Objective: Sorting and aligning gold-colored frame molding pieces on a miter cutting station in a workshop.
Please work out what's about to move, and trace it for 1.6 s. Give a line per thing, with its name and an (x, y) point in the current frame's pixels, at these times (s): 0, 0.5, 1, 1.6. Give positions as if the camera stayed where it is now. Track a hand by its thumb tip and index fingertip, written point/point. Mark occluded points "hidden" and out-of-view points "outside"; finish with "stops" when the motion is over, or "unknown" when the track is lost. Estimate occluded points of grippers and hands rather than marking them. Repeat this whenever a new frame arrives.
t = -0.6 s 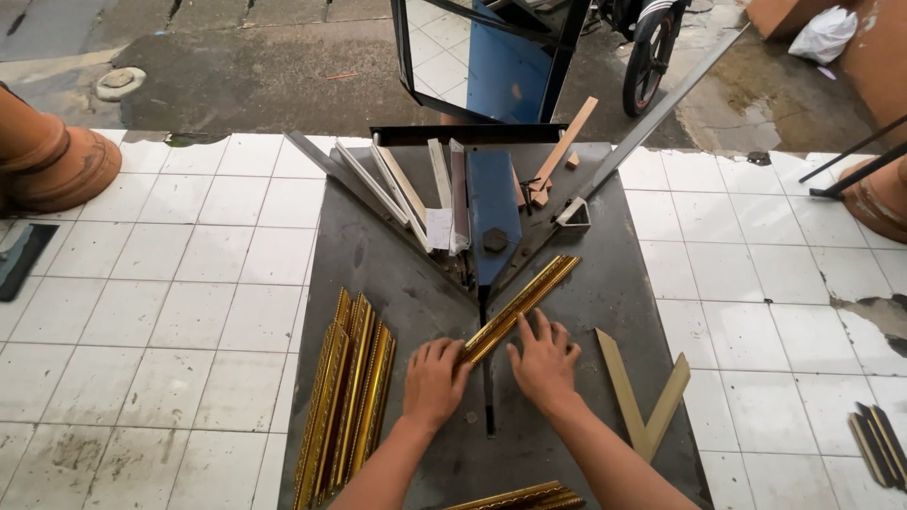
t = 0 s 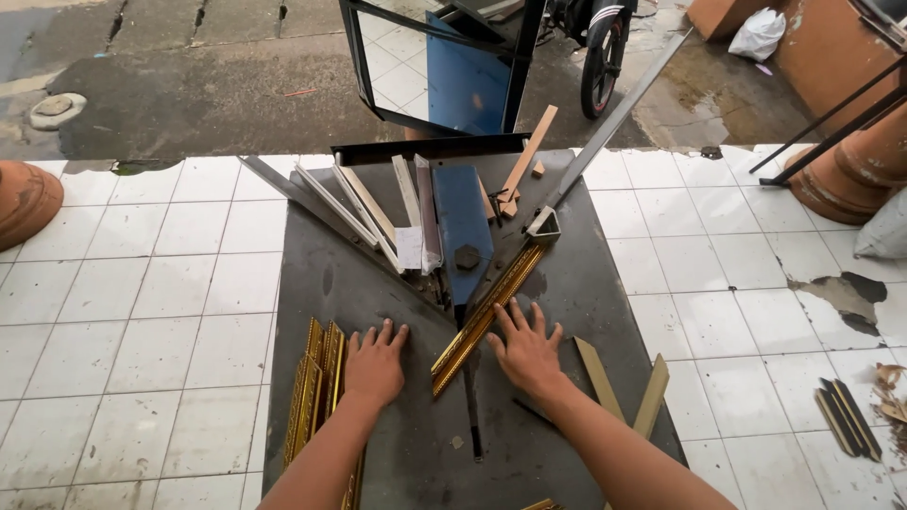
pair of gold molding strips: (489, 315) (490, 315) (488, 310) (483, 287)
left hand: (392, 362)/(404, 329) (388, 363)/(404, 330) (386, 361)/(403, 328) (389, 331)/(401, 301)
right hand: (490, 335)/(497, 308) (491, 331)/(498, 305) (516, 330)/(496, 301) (511, 311)/(490, 276)

